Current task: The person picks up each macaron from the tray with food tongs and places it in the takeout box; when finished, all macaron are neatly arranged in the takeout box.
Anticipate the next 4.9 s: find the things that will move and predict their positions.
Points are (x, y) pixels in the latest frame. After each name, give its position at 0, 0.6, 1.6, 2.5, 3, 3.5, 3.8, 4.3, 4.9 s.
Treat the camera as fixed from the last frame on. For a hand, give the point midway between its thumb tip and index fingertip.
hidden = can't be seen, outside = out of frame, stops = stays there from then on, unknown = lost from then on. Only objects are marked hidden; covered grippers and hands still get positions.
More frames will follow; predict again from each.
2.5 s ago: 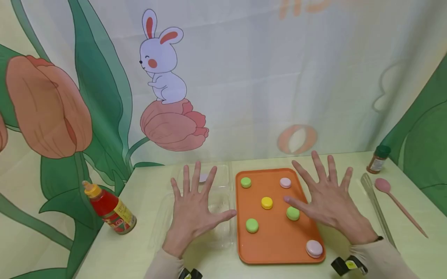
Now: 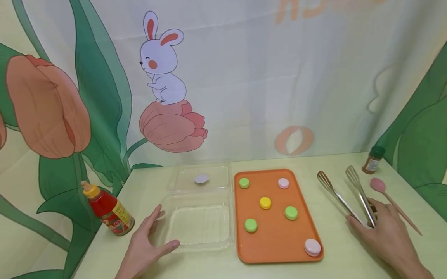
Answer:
metal food tongs: (355, 203) (332, 203) (321, 222) (320, 221) (312, 213) (291, 199) (271, 195) (237, 192) (206, 202)
green macaron: (291, 212) (291, 212) (291, 212) (293, 208) (288, 197) (267, 187) (247, 184) (216, 187) (185, 201)
right hand: (347, 202) (332, 206) (324, 229) (325, 230) (321, 221) (302, 208) (284, 201) (253, 199) (222, 203)

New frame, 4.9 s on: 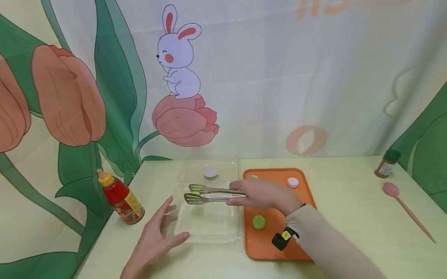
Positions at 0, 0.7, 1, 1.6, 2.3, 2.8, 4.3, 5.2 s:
metal food tongs: (219, 195) (211, 200) (211, 201) (211, 198) (233, 176) (273, 168) (293, 221) (287, 226)
green macaron: (195, 195) (189, 202) (190, 204) stops
right hand: (232, 198) (221, 202) (220, 203) (221, 200) (246, 184) (284, 182) (305, 225) (296, 230)

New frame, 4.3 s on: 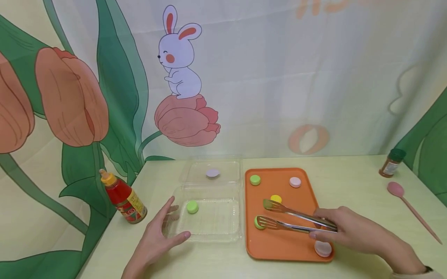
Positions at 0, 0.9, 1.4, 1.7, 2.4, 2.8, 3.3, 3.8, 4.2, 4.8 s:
metal food tongs: (295, 220) (289, 225) (291, 219) (285, 206) (239, 198) (235, 200) (233, 201) (233, 201) (232, 201) (243, 191)
green macaron: (260, 222) (260, 221) (262, 213) (254, 199) (212, 198) (210, 202) (210, 203) (211, 205) stops
right hand: (307, 225) (298, 229) (302, 225) (295, 213) (252, 203) (246, 203) (245, 202) (244, 202) (244, 203) (254, 196)

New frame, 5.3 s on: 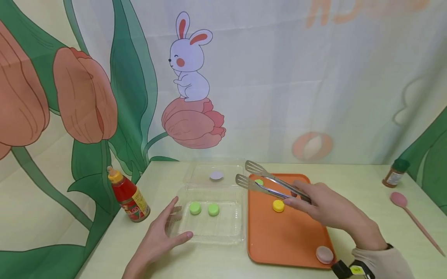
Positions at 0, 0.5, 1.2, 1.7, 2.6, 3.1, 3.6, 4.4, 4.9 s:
metal food tongs: (275, 186) (311, 179) (306, 192) (307, 209) (306, 212) (297, 201) (269, 194) (252, 202) (248, 203)
yellow macaron: (279, 205) (279, 205) (279, 205) (279, 205) (279, 204) (269, 191) (241, 186) (227, 203) (227, 206)
right hand: (285, 197) (317, 192) (312, 202) (312, 216) (311, 219) (303, 209) (280, 201) (262, 204) (257, 205)

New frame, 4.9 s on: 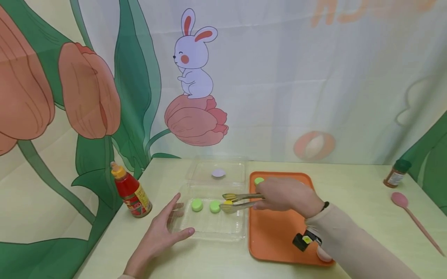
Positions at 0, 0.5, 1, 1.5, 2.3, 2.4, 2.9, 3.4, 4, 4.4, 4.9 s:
metal food tongs: (249, 201) (249, 202) (252, 198) (287, 198) (326, 194) (324, 197) (320, 199) (321, 200) (321, 201) (318, 197) (285, 188)
small pink macaron: (300, 186) (300, 186) (300, 186) (300, 186) (300, 186) (300, 186) (300, 186) (300, 186) (300, 187) (298, 183) (260, 173)
right hand: (259, 202) (259, 204) (263, 203) (295, 204) (326, 206) (325, 208) (320, 210) (320, 210) (321, 212) (319, 208) (291, 201)

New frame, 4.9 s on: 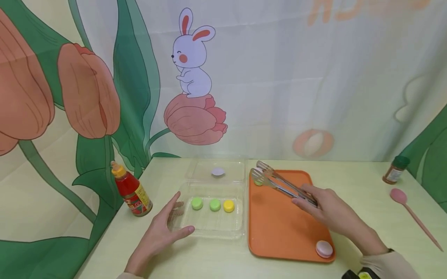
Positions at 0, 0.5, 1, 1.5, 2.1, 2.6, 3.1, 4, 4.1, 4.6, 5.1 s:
metal food tongs: (284, 185) (238, 201) (217, 213) (213, 216) (214, 216) (228, 201) (260, 185) (314, 203) (321, 208) (350, 242) (357, 258)
small pink macaron: (259, 170) (211, 195) (195, 213) (192, 217) stops
right hand: (290, 198) (251, 206) (230, 215) (225, 217) (227, 217) (239, 208) (269, 199) (317, 210) (324, 215) (348, 243) (359, 258)

